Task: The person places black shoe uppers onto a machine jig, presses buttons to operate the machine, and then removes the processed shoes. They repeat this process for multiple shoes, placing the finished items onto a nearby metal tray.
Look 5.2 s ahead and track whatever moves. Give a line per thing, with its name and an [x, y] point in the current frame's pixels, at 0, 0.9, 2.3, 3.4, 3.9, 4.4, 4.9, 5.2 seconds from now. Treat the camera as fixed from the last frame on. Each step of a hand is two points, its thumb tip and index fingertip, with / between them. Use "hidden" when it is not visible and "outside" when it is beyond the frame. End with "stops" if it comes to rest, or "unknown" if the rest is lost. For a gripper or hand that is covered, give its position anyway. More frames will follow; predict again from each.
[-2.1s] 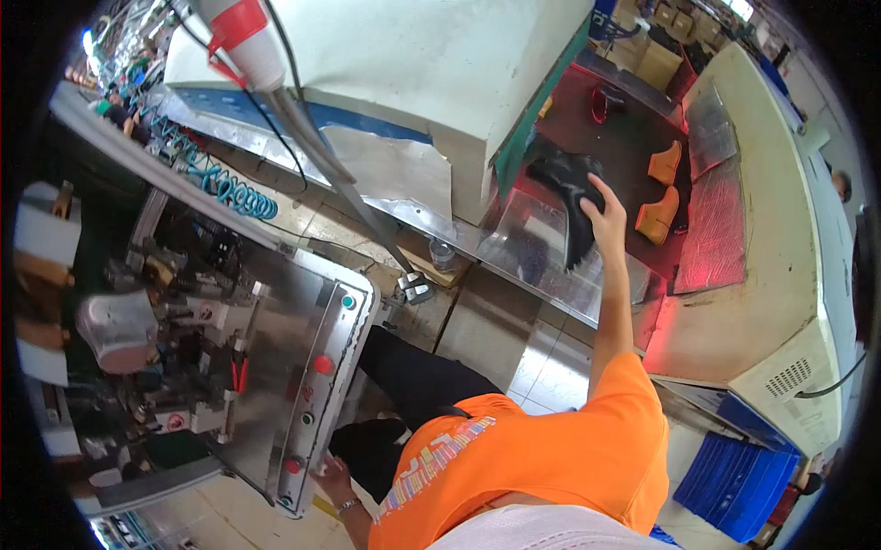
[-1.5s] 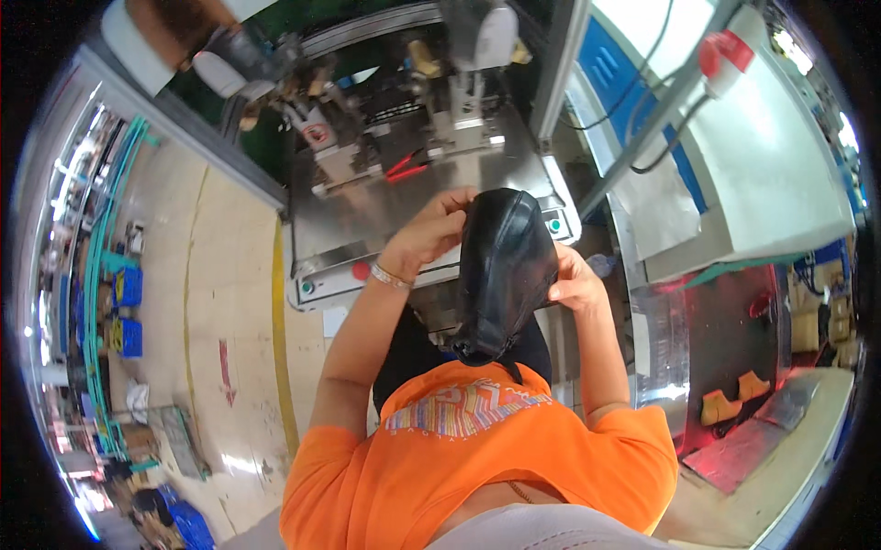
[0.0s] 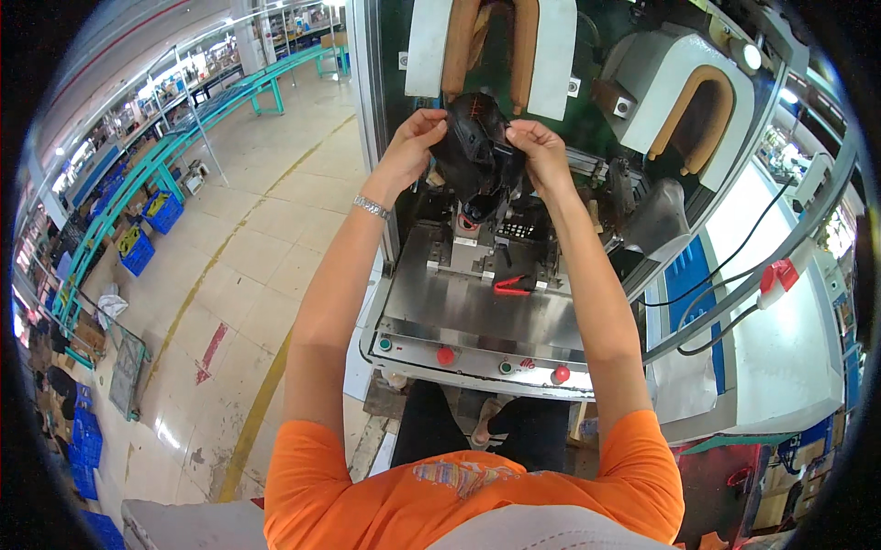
black leather shoe upper: [478, 154] [478, 149] [479, 141] [479, 126] [493, 140] stops
left hand: [443, 122]/[446, 116] [444, 131]/[446, 123] [454, 202]/[477, 169] [470, 208]/[483, 171] [369, 350]/[350, 339] [369, 336]/[349, 331] [667, 382]/[685, 365] [724, 430]/[756, 406]
right hand: [508, 132]/[509, 126] [521, 121]/[517, 117] [481, 198]/[484, 198] [481, 204]/[482, 203] [505, 323]/[504, 316] [569, 403]/[569, 398] [665, 495]/[672, 492] [697, 486]/[701, 486]

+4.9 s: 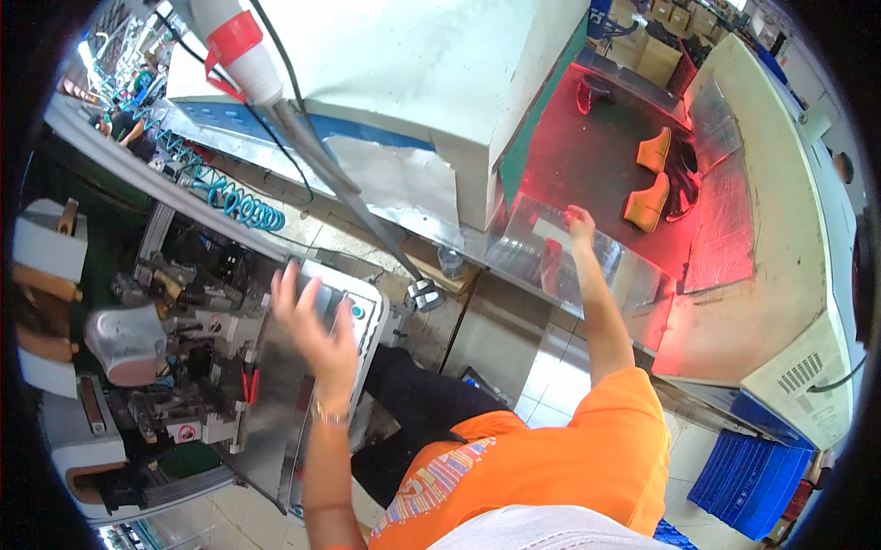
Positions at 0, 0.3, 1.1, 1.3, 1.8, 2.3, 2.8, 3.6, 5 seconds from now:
black leather shoe upper: [593, 94] [593, 94] [593, 94] [593, 94] [593, 94] [589, 105] [570, 171] [425, 268] [250, 536]
left hand: [341, 301]/[316, 276] [495, 155]/[481, 93] [475, 188]/[466, 105] [470, 194]/[462, 108] [473, 188]/[463, 105] [477, 198]/[461, 122] [484, 173]/[482, 104] [372, 230]/[413, 212] [254, 511]/[233, 457]
right hand: [567, 216]/[568, 205] [580, 159]/[582, 153] [574, 113]/[583, 111] [575, 107]/[583, 110] [580, 114]/[589, 111] [589, 113]/[598, 114] [576, 196]/[589, 183] [503, 367]/[508, 331] [234, 421]/[235, 419]

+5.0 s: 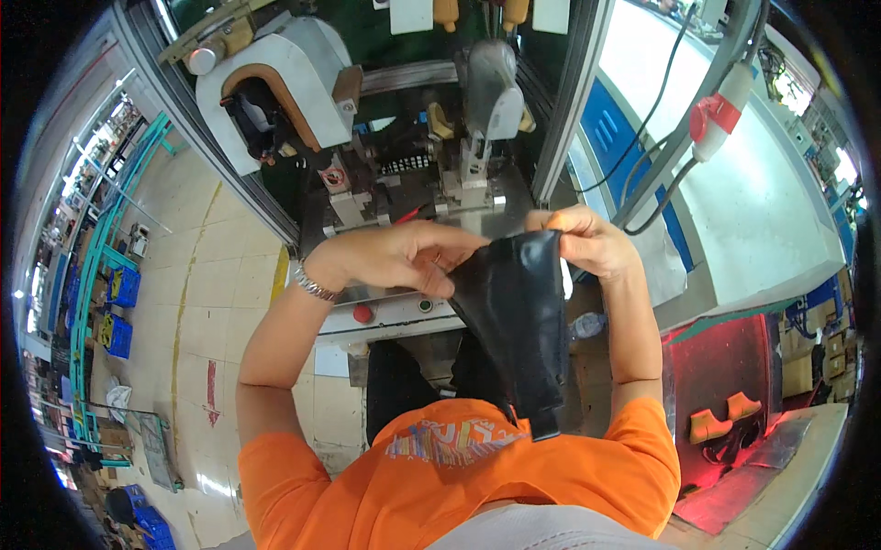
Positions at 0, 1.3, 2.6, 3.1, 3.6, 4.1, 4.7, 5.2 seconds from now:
black leather shoe upper: [259, 121] [259, 121] [259, 121] [259, 121] [259, 121] [277, 117] [227, 121] [453, 267]
black leather shoe upper: [520, 313] [486, 94] [479, 77] stops
left hand: [460, 296]/[499, 252] [520, 215]/[515, 153] [425, 238]/[422, 211] [336, 237]/[332, 221] [227, 121]/[220, 103] [235, 100]/[234, 86] [168, 89]/[170, 68] [487, 149]/[483, 133]
right hand: [563, 247]/[541, 242] [500, 163]/[487, 162] [547, 283]/[566, 266] [557, 282]/[580, 266] [563, 271]/[582, 257] [510, 262]/[509, 245] [482, 252]/[472, 242] [447, 289]/[473, 240]

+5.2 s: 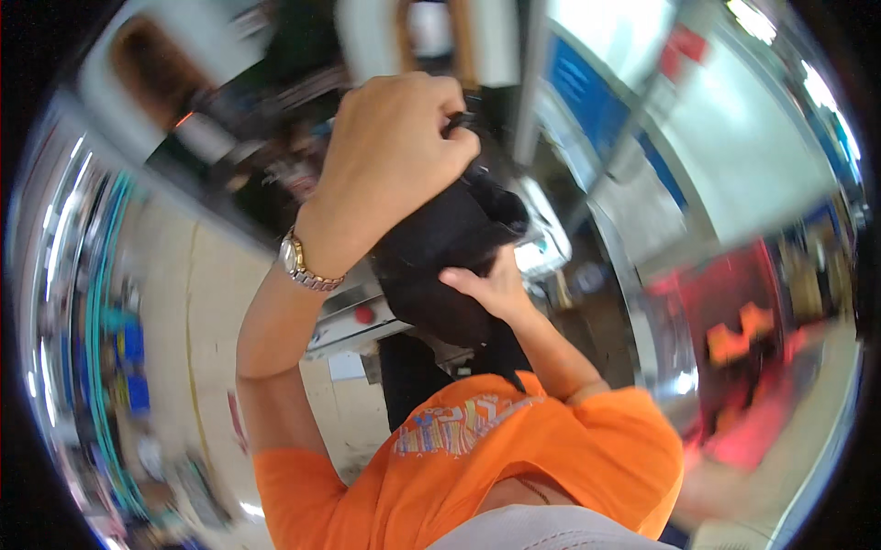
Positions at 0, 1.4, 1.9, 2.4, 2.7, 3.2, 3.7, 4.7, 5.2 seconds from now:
black leather shoe upper: [440, 258] [715, 290] [719, 262] [719, 262] hidden hidden hidden hidden hidden
left hand: [450, 126]/[443, 109] [415, 352]/[413, 340] [434, 360]/[431, 343] [446, 295]/[442, 279] [444, 276]/[439, 263] [437, 246]/[432, 243] stops
right hand: [440, 278]/[456, 221] [686, 285]/[701, 296] [690, 269]/[690, 261] [606, 278]/[608, 272] [545, 236]/[547, 226] [418, 330]/[416, 323] [404, 370]/[401, 364] [406, 365]/[405, 359] [414, 348]/[410, 343]

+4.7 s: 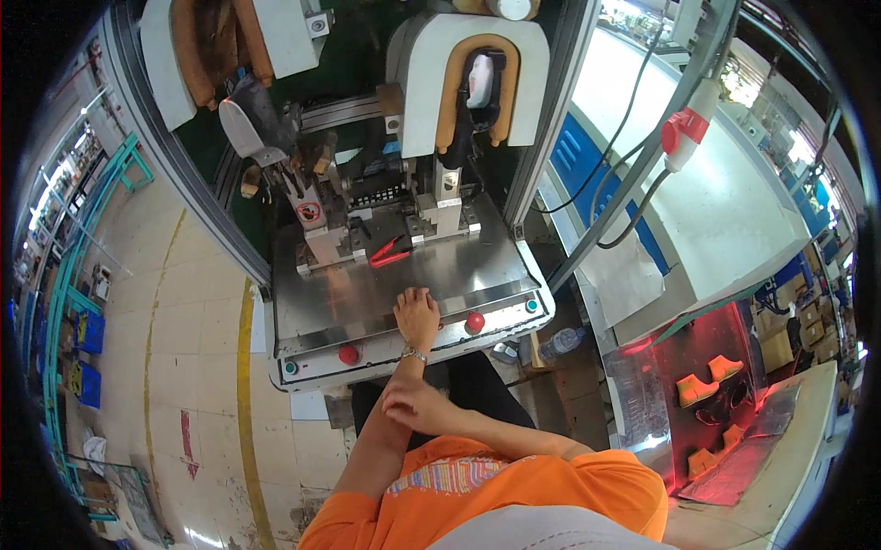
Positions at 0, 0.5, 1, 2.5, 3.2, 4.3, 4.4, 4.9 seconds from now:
black leather shoe upper: [474, 104] [474, 104] [474, 104] [474, 104] [479, 125] [611, 416] [631, 431] [722, 316]
left hand: [429, 299]/[425, 293] [427, 299]/[424, 294] [425, 298]/[423, 293] [414, 297]/[414, 287] [463, 273]/[459, 253] [557, 375]/[560, 385] [541, 390]/[539, 398] [495, 350]/[495, 349]
right hand: [393, 409]/[392, 403] [402, 392]/[399, 387] [403, 393]/[396, 384] [543, 317]/[537, 311] [545, 124]/[542, 108] [618, 419]/[618, 411] [641, 422]/[640, 419] [693, 352]/[700, 358]

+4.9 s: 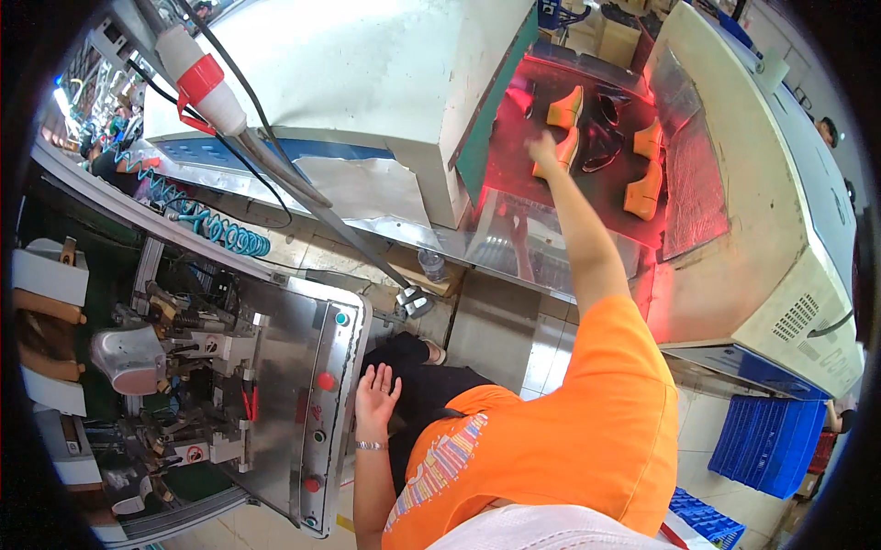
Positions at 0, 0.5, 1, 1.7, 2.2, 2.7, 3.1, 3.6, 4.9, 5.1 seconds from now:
left hand: [371, 368]/[374, 361] [366, 364]/[357, 350] [338, 371]/[318, 365] [331, 377]/[316, 375] [330, 380]/[321, 377] [330, 380]/[323, 377] [331, 381]/[325, 377] [329, 381]/[325, 377] [155, 531]/[129, 522] unknown
right hand: [531, 141]/[545, 135] [508, 290]/[505, 281] [344, 286]/[348, 275] [341, 293]/[348, 286] stops

